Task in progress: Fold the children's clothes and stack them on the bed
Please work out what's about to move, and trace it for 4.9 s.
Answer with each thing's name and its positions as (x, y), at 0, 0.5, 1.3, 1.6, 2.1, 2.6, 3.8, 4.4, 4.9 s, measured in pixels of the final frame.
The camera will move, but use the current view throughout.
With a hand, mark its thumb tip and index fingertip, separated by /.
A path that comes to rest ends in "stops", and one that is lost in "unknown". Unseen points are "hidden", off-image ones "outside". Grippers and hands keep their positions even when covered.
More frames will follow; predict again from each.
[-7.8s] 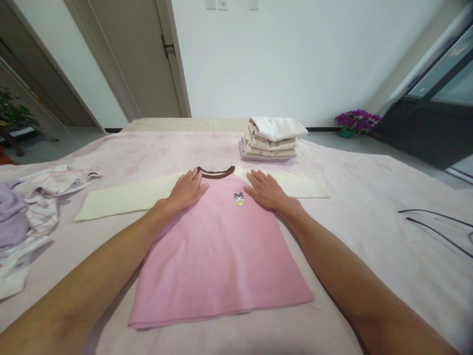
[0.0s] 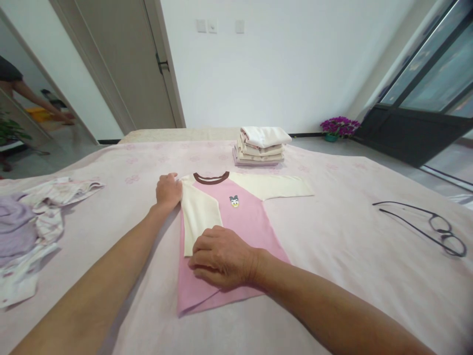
left hand: (179, 182)/(176, 175) (197, 194)/(192, 183) (194, 192)/(194, 182) (215, 222)/(216, 207) (223, 265)/(229, 234) (203, 300)/(210, 303) (225, 245)/(225, 222) (212, 265)/(217, 254) (187, 303)/(198, 304)
right hand: (193, 275)/(197, 269) (177, 315)/(185, 307) (191, 264)/(193, 263) (220, 215)/(220, 225) (248, 199)/(251, 187) (248, 198)/(251, 187) (248, 198)/(251, 187) (257, 194)/(259, 185) (231, 226)/(221, 224)

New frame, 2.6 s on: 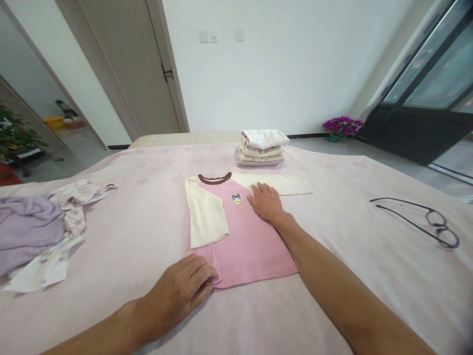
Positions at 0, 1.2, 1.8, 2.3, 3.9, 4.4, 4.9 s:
left hand: (209, 283)/(215, 286) (228, 237)/(228, 218) (217, 254)/(222, 244) (196, 285)/(206, 286) unknown
right hand: (249, 196)/(252, 187) (250, 197)/(253, 187) (258, 194)/(260, 185) (234, 221)/(225, 219) (210, 243)/(215, 244) (211, 245)/(211, 243) (206, 246)/(204, 244)

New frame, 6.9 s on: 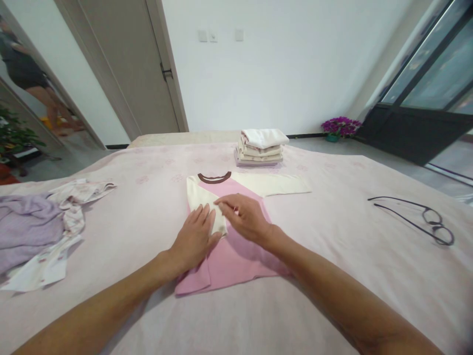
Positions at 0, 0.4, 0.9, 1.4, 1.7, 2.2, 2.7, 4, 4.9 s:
left hand: (219, 234)/(217, 214) (213, 248)/(219, 227) (209, 248)/(219, 229) (210, 248)/(220, 229) (207, 247)/(220, 228) (209, 248)/(220, 229) (212, 250)/(221, 229) (193, 234)/(196, 231) (191, 227)/(188, 229)
right hand: (222, 207)/(215, 206) (265, 194)/(268, 185) stops

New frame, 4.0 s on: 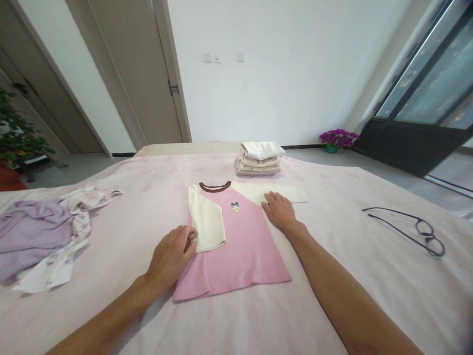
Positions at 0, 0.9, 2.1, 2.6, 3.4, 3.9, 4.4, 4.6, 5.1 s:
pink child's shirt with cream sleeves: (226, 235) (226, 235) (227, 235) (226, 236) (220, 238) (216, 239) (217, 237) stops
left hand: (193, 240)/(196, 238) (191, 233)/(188, 236) (215, 235)/(218, 225) (216, 200)/(221, 202) (197, 194)/(202, 189) (199, 196)/(196, 187) (235, 226)/(243, 224) (237, 230)/(242, 230) (252, 242)/(250, 246)
right hand: (264, 203)/(265, 196) (264, 202)/(265, 195) (292, 192)/(297, 191) (236, 203)/(234, 196) (250, 236)/(244, 221) (241, 244)/(235, 234) (237, 188)/(236, 192) (233, 191)/(235, 185) (237, 189)/(234, 183)

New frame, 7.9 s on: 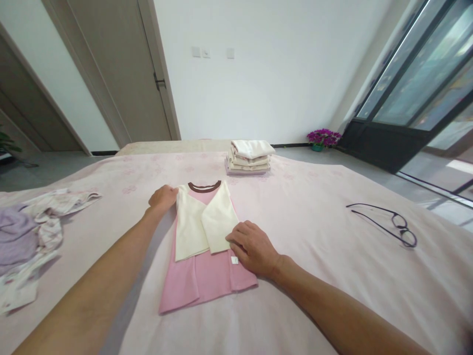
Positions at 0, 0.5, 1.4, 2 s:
left hand: (178, 189)/(175, 194) (187, 187)/(184, 190) (177, 186)/(173, 186) (189, 215)/(190, 204)

